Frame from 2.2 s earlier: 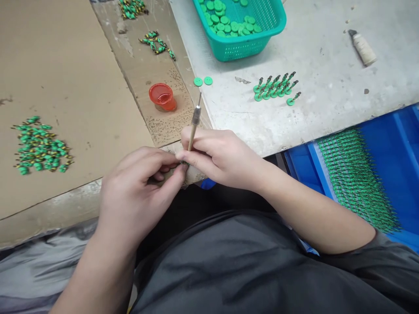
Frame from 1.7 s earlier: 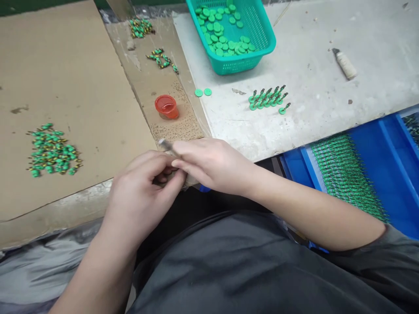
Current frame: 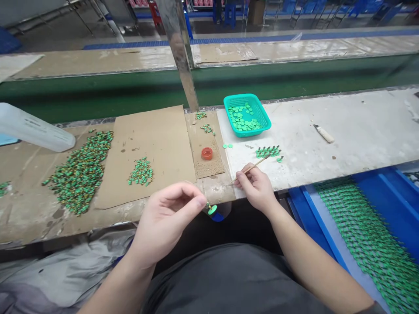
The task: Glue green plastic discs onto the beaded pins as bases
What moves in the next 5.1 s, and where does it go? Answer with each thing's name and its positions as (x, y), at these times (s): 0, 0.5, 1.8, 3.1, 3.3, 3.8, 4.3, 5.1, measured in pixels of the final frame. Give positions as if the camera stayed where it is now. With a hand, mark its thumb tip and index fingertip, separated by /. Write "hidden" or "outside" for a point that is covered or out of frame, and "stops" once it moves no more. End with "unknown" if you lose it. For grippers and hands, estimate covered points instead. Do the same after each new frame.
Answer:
wooden glue applicator with metal tip: (254, 166) (300, 201) (294, 195) (265, 168) (263, 167) (308, 176) (307, 195) (322, 202)
beaded pin with green disc base: (211, 208) (286, 170) (271, 176) hidden hidden (265, 178) hidden hidden
left hand: (212, 197)/(200, 206) (267, 167)/(260, 171) (252, 175)/(250, 179) (253, 178)/(249, 181) (252, 179)/(249, 181) (250, 179)/(251, 179) (258, 176)/(253, 177) (256, 154)/(252, 153)
right hand: (235, 171)/(238, 179) (284, 200)/(282, 210) (276, 195)/(278, 202) (254, 174)/(253, 178) (253, 175)/(254, 181) (283, 175)/(283, 183) (289, 193)/(288, 198) (305, 199)/(303, 206)

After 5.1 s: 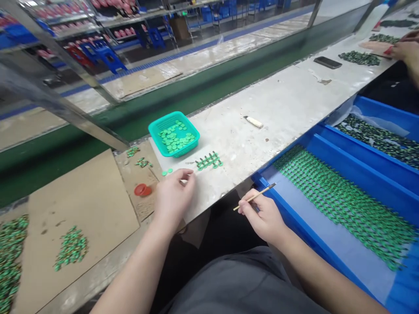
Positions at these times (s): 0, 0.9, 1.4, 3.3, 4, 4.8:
wooden glue applicator with metal tip: (255, 196) (165, 204) (126, 196) (118, 181) (148, 186) (144, 224)
green plastic disc: (170, 171) (152, 226) (146, 230) hidden (164, 224) (166, 224)
left hand: (189, 174)/(190, 172) (144, 233)/(149, 231) (140, 236)/(144, 229) unknown
right hand: (239, 201)/(240, 209) (167, 219)/(157, 182) (120, 193)/(130, 197) (116, 194)/(129, 199) (137, 200)/(145, 204) (143, 227)/(139, 231)

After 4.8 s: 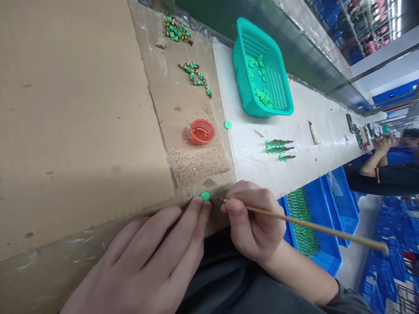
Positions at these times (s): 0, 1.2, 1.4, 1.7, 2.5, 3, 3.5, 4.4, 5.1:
wooden glue applicator with metal tip: (301, 222) (297, 216) (316, 164) (258, 88) (261, 131) (302, 201) (283, 220) (282, 211) (289, 204)
left hand: (185, 256)/(205, 222) (191, 252)/(209, 222) (186, 248)/(205, 216) (183, 245)/(203, 215) (183, 247)/(203, 214) (184, 251)/(203, 215) (187, 250)/(206, 218) (188, 242)/(203, 215) (193, 236)/(214, 215)
right hand: (229, 206)/(227, 213) (233, 199)/(228, 208) (236, 161)/(236, 172) (202, 103)/(215, 130) (216, 136)/(222, 156) (228, 186)/(230, 199) (217, 205)/(218, 220) (234, 198)/(223, 188) (250, 205)/(232, 200)

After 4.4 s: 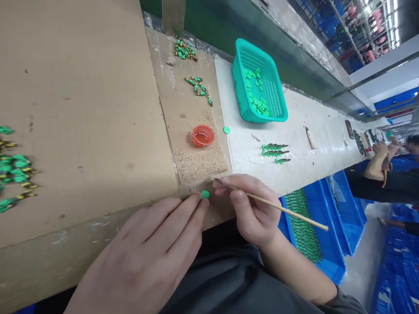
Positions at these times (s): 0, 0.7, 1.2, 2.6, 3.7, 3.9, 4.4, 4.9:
wooden glue applicator with metal tip: (270, 203) (278, 198) (288, 214) (224, 224) (262, 259) (279, 303) (267, 273) (224, 208)
green plastic disc: (205, 194) (209, 199) (210, 196) (205, 213) (206, 210) (206, 210) (206, 210) (206, 206)
green and gold beaded pin: hidden hidden hidden hidden hidden (213, 297) (231, 274) (177, 232)
left hand: (189, 234)/(203, 210) (194, 228)/(212, 209) (191, 240)/(207, 221) (189, 241)/(202, 227) unknown
right hand: (230, 193)/(220, 183) (243, 199)/(228, 193) (226, 202)/(224, 209) (213, 215)/(210, 227) (235, 238)/(234, 244) (244, 313)/(220, 289) (234, 294)/(239, 285) (217, 209)/(214, 213)

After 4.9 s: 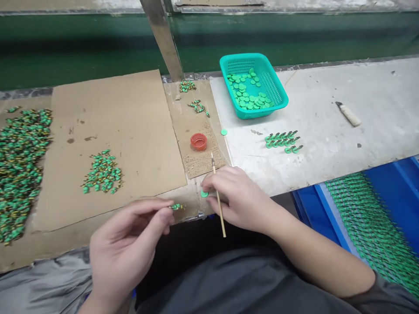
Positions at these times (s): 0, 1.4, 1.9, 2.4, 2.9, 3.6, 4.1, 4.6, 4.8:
wooden glue applicator with metal tip: (218, 195) (250, 161) (241, 175) (212, 166) (206, 170) (199, 172) (178, 176) (222, 179) (220, 180)
green and gold beaded pin: (177, 207) (203, 191) (204, 192) (204, 193) (205, 194) hidden hidden hidden hidden
left hand: (166, 207)/(166, 208) (199, 200)/(203, 197) (199, 202)/(207, 196) (197, 200)/(205, 194) (199, 200)/(205, 195) (198, 200)/(204, 198) (196, 201)/(203, 195) stops
right hand: (212, 196)/(208, 198) (238, 173)/(234, 173) (238, 182)/(230, 185) (208, 183)/(205, 190) (208, 186)/(203, 192) (208, 187)/(199, 195) (206, 188)/(189, 193) (214, 191)/(205, 196) (212, 192)/(203, 197)

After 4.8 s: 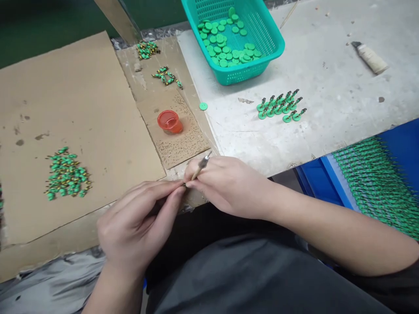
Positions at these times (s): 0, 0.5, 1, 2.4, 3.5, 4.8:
wooden glue applicator with metal tip: (200, 167) (160, 183) (245, 152) (358, 188) (248, 138) (204, 201)
green plastic disc: hidden hidden (174, 219) (275, 119) stops
green plastic disc: (203, 106) (203, 106) (203, 106) hidden (180, 180) (177, 178)
green and gold beaded pin: hidden hidden (159, 216) (280, 114) stops
left hand: (179, 194)/(183, 187) (177, 192)/(179, 191) (158, 210)/(156, 209) (222, 98)/(215, 99) (178, 187)/(180, 179) (170, 186)/(173, 169)
right hand: (188, 184)/(181, 190) (188, 184)/(173, 192) (218, 174)/(218, 175) (334, 196)/(327, 202) (256, 128)/(229, 146) (204, 193)/(170, 179)

